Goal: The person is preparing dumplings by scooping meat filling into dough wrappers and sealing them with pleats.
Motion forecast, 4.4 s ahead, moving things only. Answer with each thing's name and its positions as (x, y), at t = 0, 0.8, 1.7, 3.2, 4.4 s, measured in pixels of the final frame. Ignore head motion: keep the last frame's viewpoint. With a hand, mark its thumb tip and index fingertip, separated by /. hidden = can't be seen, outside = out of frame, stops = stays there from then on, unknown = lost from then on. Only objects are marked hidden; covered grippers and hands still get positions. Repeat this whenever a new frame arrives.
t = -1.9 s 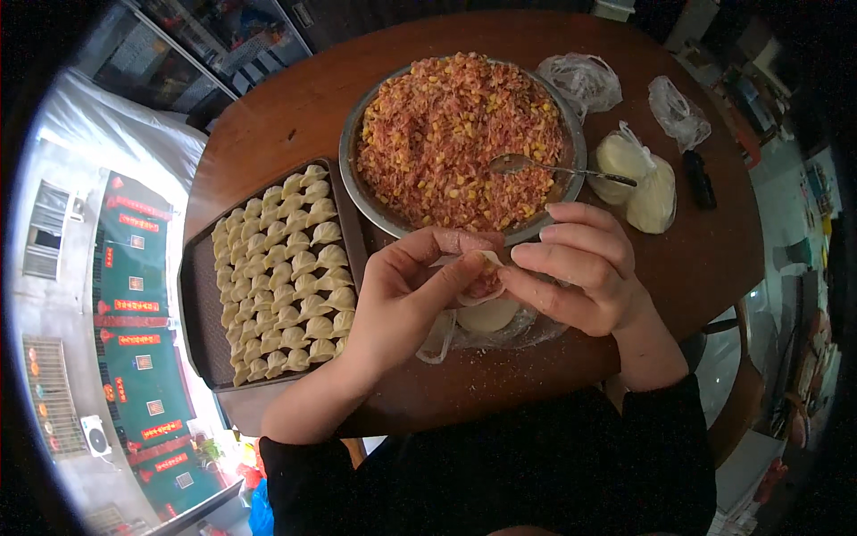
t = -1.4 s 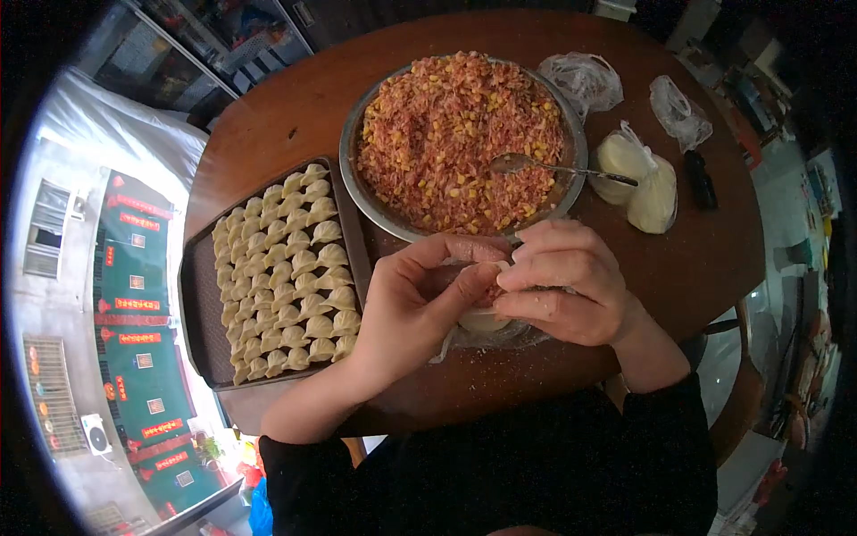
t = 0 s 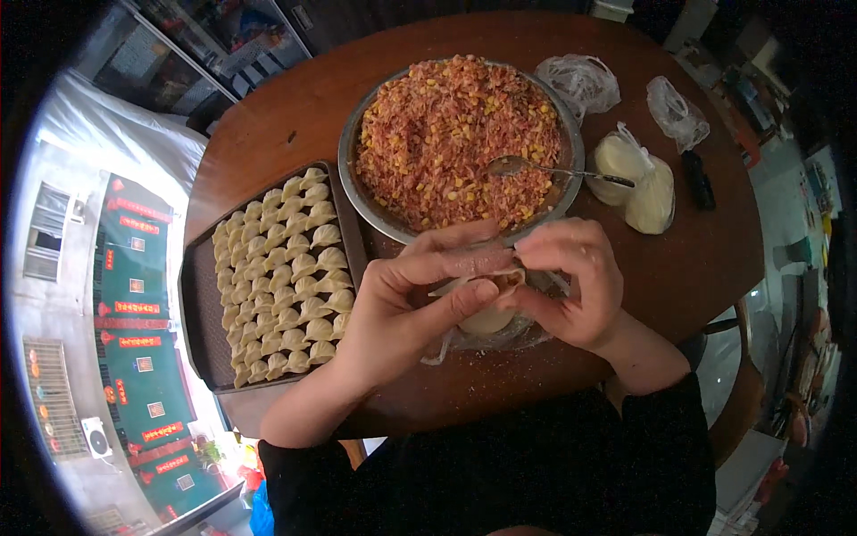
pleated dumpling: (490, 279) (492, 268) (483, 273) (488, 280) (505, 310)
left hand: (483, 292)/(500, 261) (485, 297)/(496, 253) (466, 289)/(470, 268) (492, 313)/(477, 251) (473, 371)/(443, 308)
right hand: (505, 299)/(521, 257) (517, 282)/(514, 257) (500, 301)/(506, 276) (507, 299)/(515, 268) (501, 348)/(488, 305)

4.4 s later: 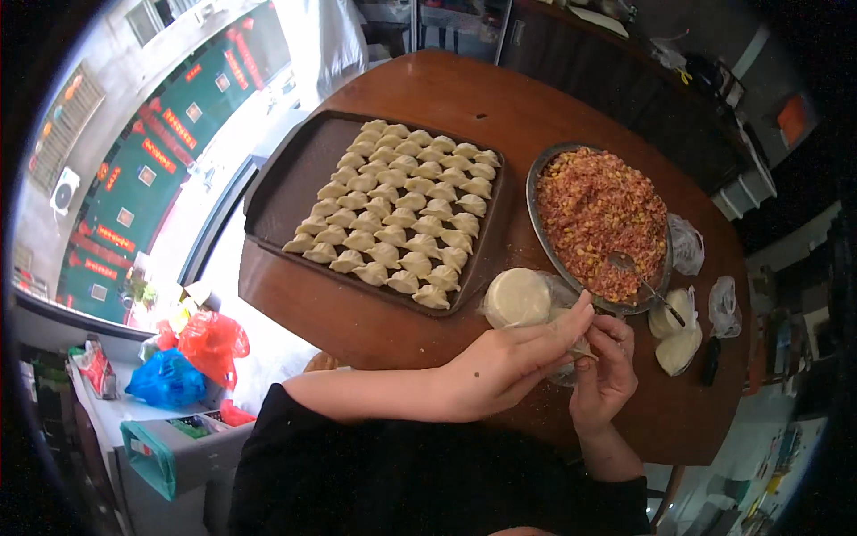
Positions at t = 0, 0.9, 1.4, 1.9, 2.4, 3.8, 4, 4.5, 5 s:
pleated dumpling: (580, 344) (329, 120) (355, 124) (353, 122) (360, 124) stops
loose stack of dough wrappers: (558, 338) (558, 338) (558, 338) (558, 338) (558, 338) (548, 363) (550, 368) (547, 381) (546, 397)
plastic bag with stack of wrappers: (518, 300) (518, 300) (518, 300) (518, 300) (518, 300) (516, 333) stops
left hand: (560, 364)/(595, 305) (338, 120)/(333, 118) (360, 124)/(354, 121) (354, 122)/(353, 116) (453, 177)/(459, 145) (506, 340)/(550, 294) (508, 341)/(550, 295) (510, 343)/(554, 300) (490, 400)/(568, 295)
right hand: (580, 361)/(586, 330) (591, 355)/(588, 326) (585, 352)/(582, 326) (586, 344)/(591, 318) (579, 350)/(581, 333) (533, 385)/(553, 329) (533, 392)/(556, 338) (534, 404)/(555, 348) (551, 415)/(551, 380)

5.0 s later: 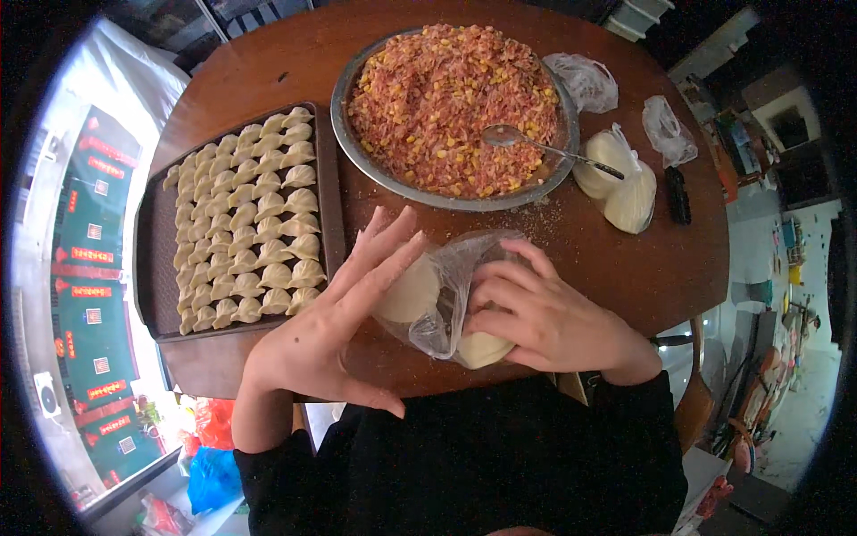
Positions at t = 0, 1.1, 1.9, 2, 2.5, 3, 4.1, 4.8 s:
loose stack of dough wrappers: (483, 343) (268, 366) (352, 356) (367, 345) (405, 276) (398, 273) (394, 287) (394, 287)
plastic bag with stack of wrappers: (415, 291) (394, 277) (462, 288) (489, 278) (671, 227) (673, 210) stops
single round dough wrapper: hidden hidden hidden hidden hidden hidden (394, 271) (424, 276)
left hand: (408, 391)/(422, 232) (273, 384)/(266, 340) (363, 367)/(358, 324) (377, 354)/(372, 311) (411, 289)/(396, 231) (393, 309)/(389, 231) (395, 310)/(388, 261) (410, 268)/(426, 260)
right hand: (504, 355)/(478, 322) (398, 321)/(364, 251) (448, 320)/(450, 244) (472, 312)/(486, 235) (659, 222)/(689, 195) (669, 206)/(692, 186) (440, 294)/(429, 282) (461, 237)/(461, 209)

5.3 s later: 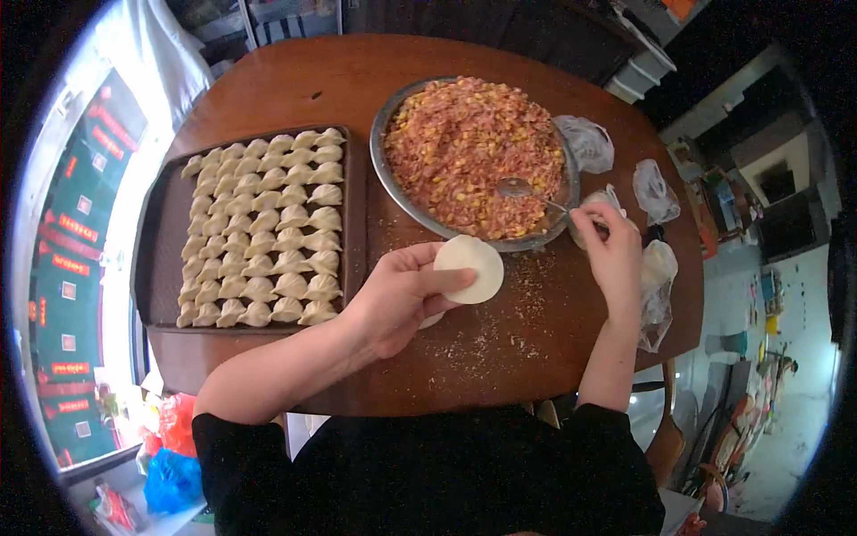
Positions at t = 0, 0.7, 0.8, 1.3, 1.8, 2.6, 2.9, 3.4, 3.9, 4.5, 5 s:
single round dough wrapper: (469, 269) (469, 287) (465, 290) (451, 282) (437, 267) (451, 262) (449, 261) (480, 289) (460, 324) (448, 320) (455, 314)
metal spoon: (549, 202) (544, 232) (538, 235) (555, 229) (529, 252) (516, 285) (547, 212) (538, 224) stops
left hand: (473, 270)/(478, 256) (467, 274)/(477, 272) (462, 274)/(475, 276) (436, 269)/(456, 265) (414, 258)/(439, 248) (428, 261)/(450, 253) (432, 269)/(447, 250) (465, 291)/(482, 276) (445, 321)/(466, 309) (439, 317)/(448, 295) (440, 320)/(449, 290)
right hand: (580, 214)/(592, 209) (570, 238)/(564, 232) (568, 246)/(562, 240) (605, 234)/(583, 235) (620, 282)/(588, 271) (608, 366)/(587, 335) (593, 285)/(578, 262) (521, 302)/(526, 282) (470, 325)/(486, 271) (466, 313)/(466, 299) (464, 298)/(459, 284)

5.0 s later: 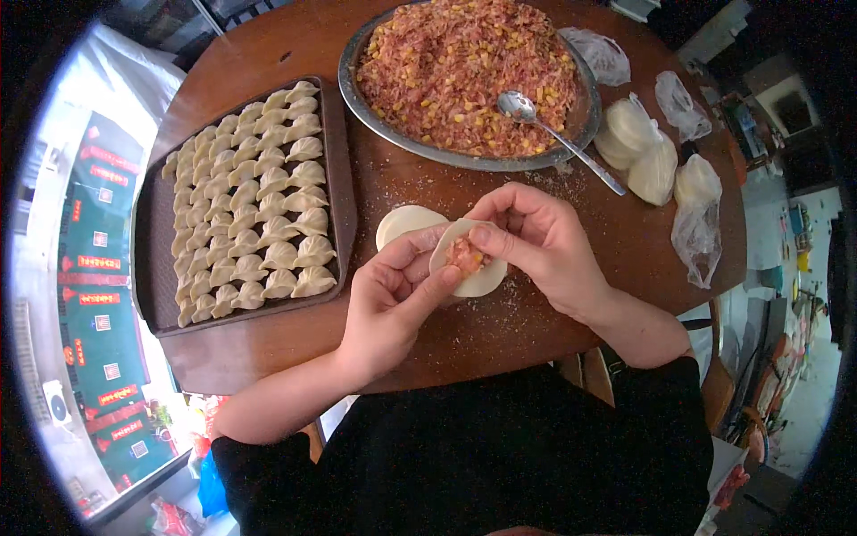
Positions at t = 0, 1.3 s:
single round dough wrapper: (469, 257) (452, 277)
left hand: (450, 267)/(458, 230) (445, 269)/(436, 251)
right hand: (477, 236)/(469, 220) (459, 254)/(457, 252)

